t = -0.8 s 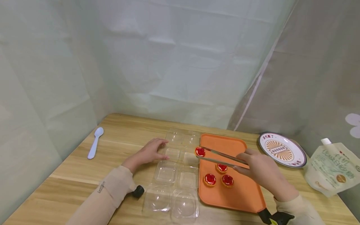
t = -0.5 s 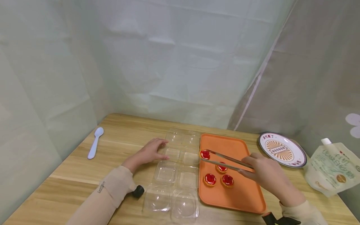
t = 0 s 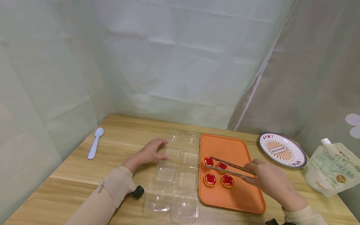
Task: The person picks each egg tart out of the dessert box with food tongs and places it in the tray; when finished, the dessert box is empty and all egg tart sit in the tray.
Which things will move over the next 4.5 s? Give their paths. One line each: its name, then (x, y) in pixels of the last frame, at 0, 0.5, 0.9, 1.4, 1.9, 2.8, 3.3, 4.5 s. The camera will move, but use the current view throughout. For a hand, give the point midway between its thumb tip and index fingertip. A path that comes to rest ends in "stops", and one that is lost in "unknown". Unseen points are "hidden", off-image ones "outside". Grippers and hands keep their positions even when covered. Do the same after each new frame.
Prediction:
metal food tongs: (234, 169) (234, 172) (233, 173) (233, 175) (236, 173) (261, 165) (270, 169) (276, 179)
right hand: (238, 176) (237, 178) (236, 179) (237, 183) (239, 182) (262, 176) (272, 180) (279, 189)

